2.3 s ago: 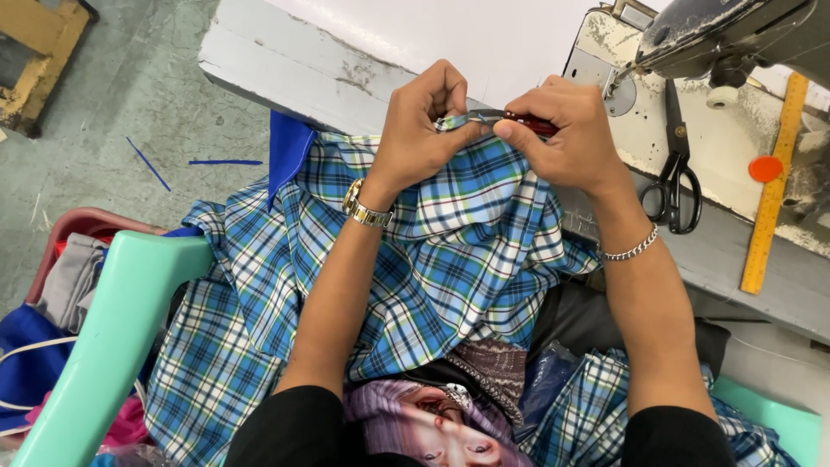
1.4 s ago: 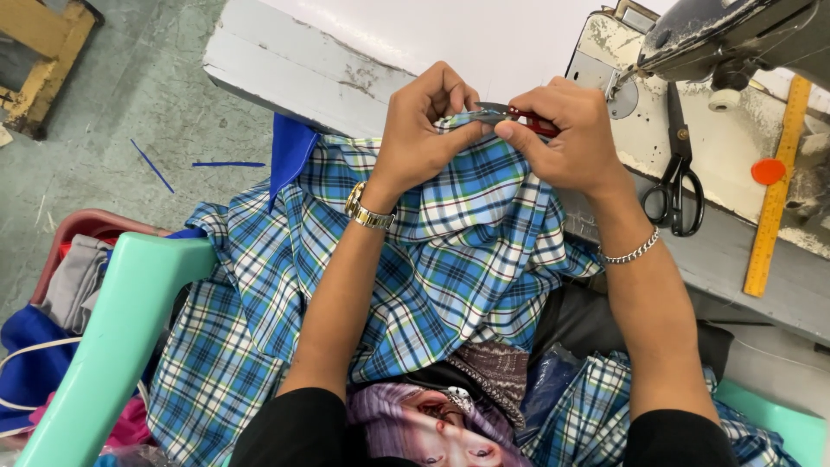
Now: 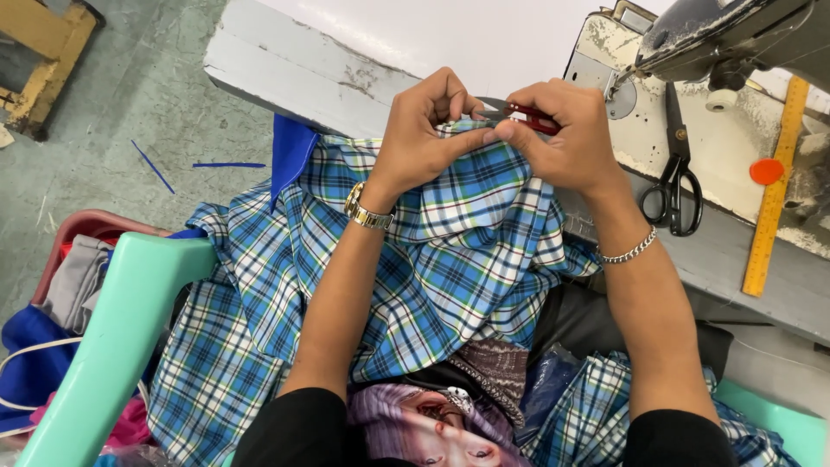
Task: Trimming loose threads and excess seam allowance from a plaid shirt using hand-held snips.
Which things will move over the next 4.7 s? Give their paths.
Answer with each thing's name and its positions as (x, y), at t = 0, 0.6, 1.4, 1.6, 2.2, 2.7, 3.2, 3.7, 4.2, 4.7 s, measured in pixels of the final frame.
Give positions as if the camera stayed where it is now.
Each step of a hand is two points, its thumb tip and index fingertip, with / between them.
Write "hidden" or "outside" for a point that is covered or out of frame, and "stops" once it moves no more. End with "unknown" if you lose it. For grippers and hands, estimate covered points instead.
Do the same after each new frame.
blue plaid shirt with solid blue panel: (385, 267) (387, 267) (411, 269) (416, 266) (394, 262) (393, 260) (401, 262) (398, 260) (395, 262) (390, 265)
red-handled thread snips: (517, 114) (556, 144) (581, 144) (585, 143) (576, 101) (553, 107) (571, 111) (524, 118) (545, 114) (539, 115)
left hand: (500, 132)/(455, 121) (464, 115)/(460, 119) (529, 149)/(517, 135) (531, 146)/(525, 131) (519, 125)/(520, 129) (519, 127)/(524, 117) (517, 121)/(520, 120) (482, 76)/(499, 114) (505, 133)/(512, 126) (508, 130)/(513, 123)
right hand: (498, 132)/(507, 115) (527, 153)/(545, 162) (564, 159)/(567, 152) (576, 152)/(572, 148) (554, 110)/(559, 110) (530, 123)/(539, 111) (577, 119)/(552, 145) (539, 99)/(508, 140) (507, 130)/(513, 129) (510, 126)/(525, 105)

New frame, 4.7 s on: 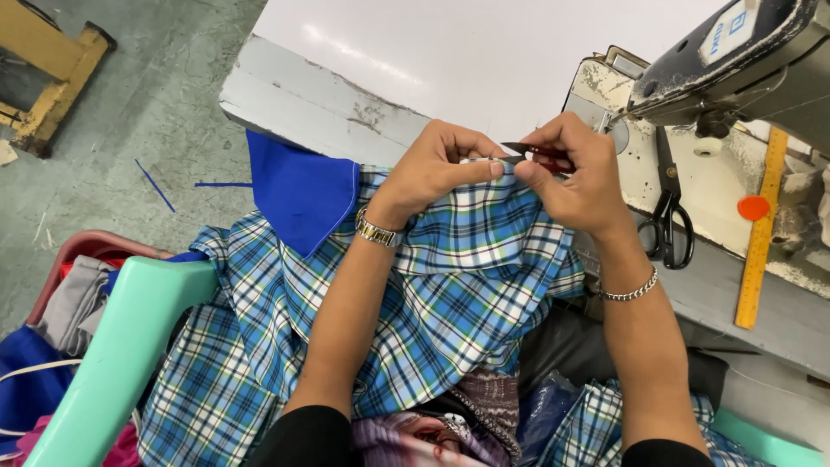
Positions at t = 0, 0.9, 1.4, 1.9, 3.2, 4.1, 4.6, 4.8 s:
red-handled thread snips: (538, 156) (531, 164) (532, 164) (532, 160) (522, 155) stops
left hand: (510, 171)/(515, 164) (507, 179)/(511, 168) (510, 183)/(511, 170) (508, 182)/(512, 171) (483, 156)/(495, 155) (480, 160)/(493, 157) stops
right hand: (511, 166)/(525, 145) (505, 171)/(522, 156) (503, 173)/(523, 156) (494, 187)/(513, 153) (497, 163)/(512, 145) stops

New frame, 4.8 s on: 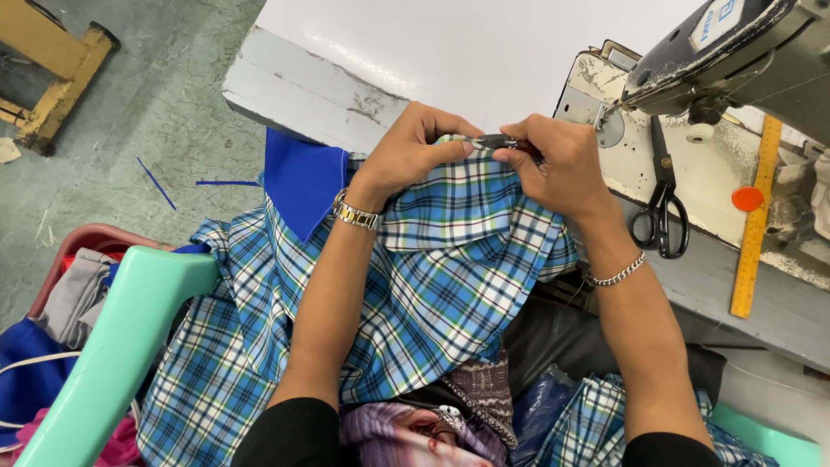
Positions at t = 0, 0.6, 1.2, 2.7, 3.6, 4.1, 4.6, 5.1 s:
left hand: (472, 152)/(490, 147) (469, 152)/(489, 147) (471, 150)/(489, 148) (474, 146)/(463, 143) stops

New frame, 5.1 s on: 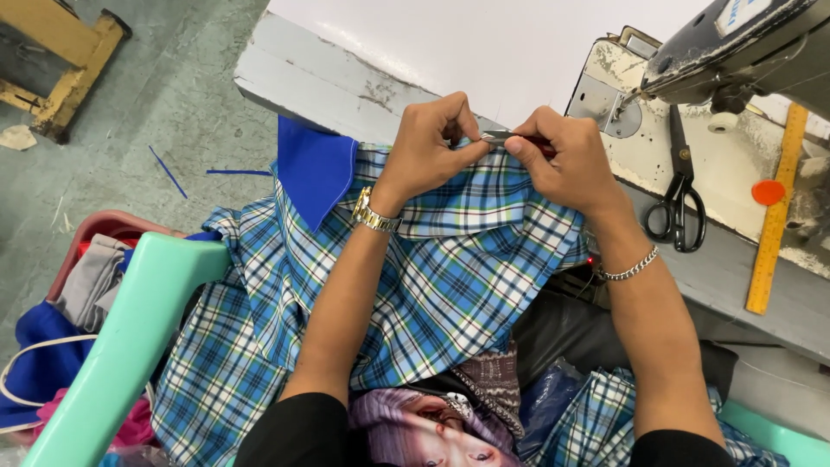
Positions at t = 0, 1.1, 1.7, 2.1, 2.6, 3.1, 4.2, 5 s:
red-handled thread snips: (527, 141) (534, 156) (545, 154) (523, 148) (587, 113) (590, 105) (523, 129) (515, 136)
left hand: (491, 140)/(476, 138) (495, 153)/(484, 137) (484, 141)/(481, 132) (501, 164)/(492, 157) (459, 129)/(442, 125) (500, 122)/(486, 139) (492, 138)/(497, 142) (487, 143)/(492, 142)
right hand: (507, 142)/(516, 139) (506, 152)/(514, 147) (512, 154)/(533, 150) (500, 150)/(504, 135) (595, 122)/(582, 116) (564, 104)/(575, 102) (507, 145)/(519, 124) (497, 147)/(511, 136)

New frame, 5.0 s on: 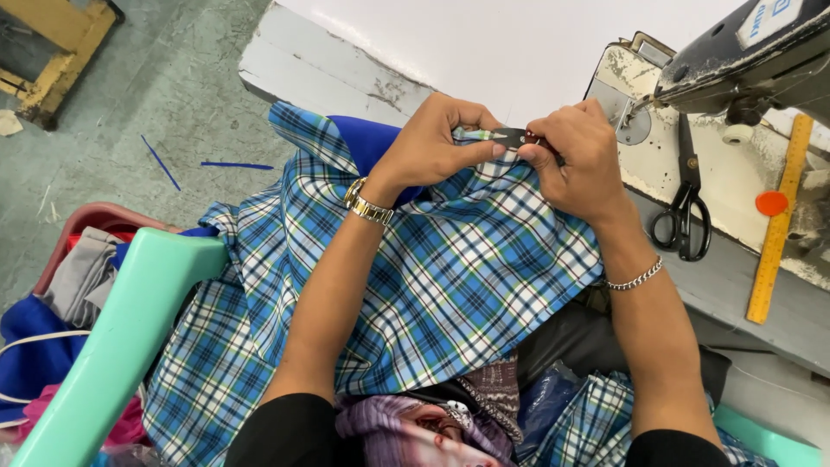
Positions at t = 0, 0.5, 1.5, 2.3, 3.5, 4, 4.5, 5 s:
left hand: (505, 146)/(511, 145) (509, 147)/(510, 148) (519, 151)/(495, 157) (506, 151)/(504, 148) (509, 146)/(505, 145) (509, 149)/(515, 156) (501, 149)/(502, 154) (508, 151)/(503, 158)

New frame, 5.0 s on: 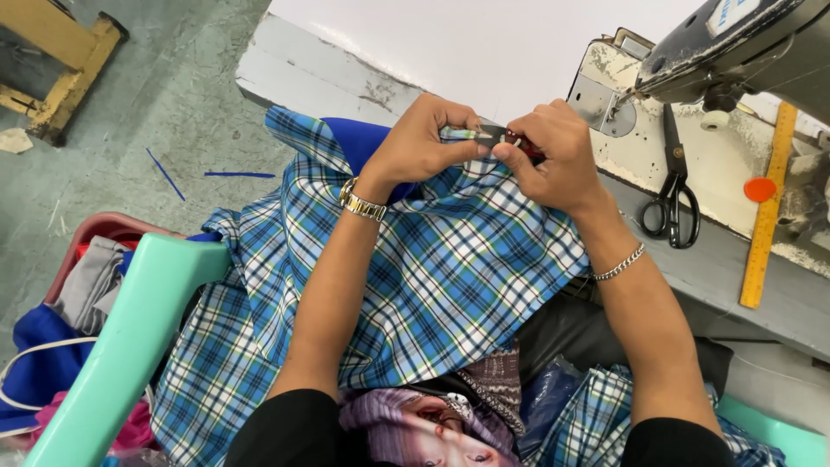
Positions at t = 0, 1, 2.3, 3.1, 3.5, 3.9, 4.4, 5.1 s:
blue plaid shirt with solid blue panel: (402, 267) (385, 279) (401, 274) (435, 280) (433, 276) (429, 265) (433, 268) (443, 260)
red-handled thread snips: (515, 140) (520, 167) (525, 159) (666, 212) (596, 168) (544, 136) (529, 144) (536, 143)
left hand: (492, 147)/(487, 154) (393, 161)/(429, 143) (420, 180)/(408, 176) (478, 169)/(466, 158) (490, 157)/(495, 158) (487, 148)/(509, 146) (477, 138)/(500, 147) (486, 138)/(508, 142)
right hand: (491, 149)/(508, 144) (496, 156)/(513, 172) (508, 139)/(534, 170) (650, 188)/(646, 215) (582, 176)/(582, 158) (536, 148)/(536, 144) (527, 156)/(529, 150) (535, 154)/(530, 151)

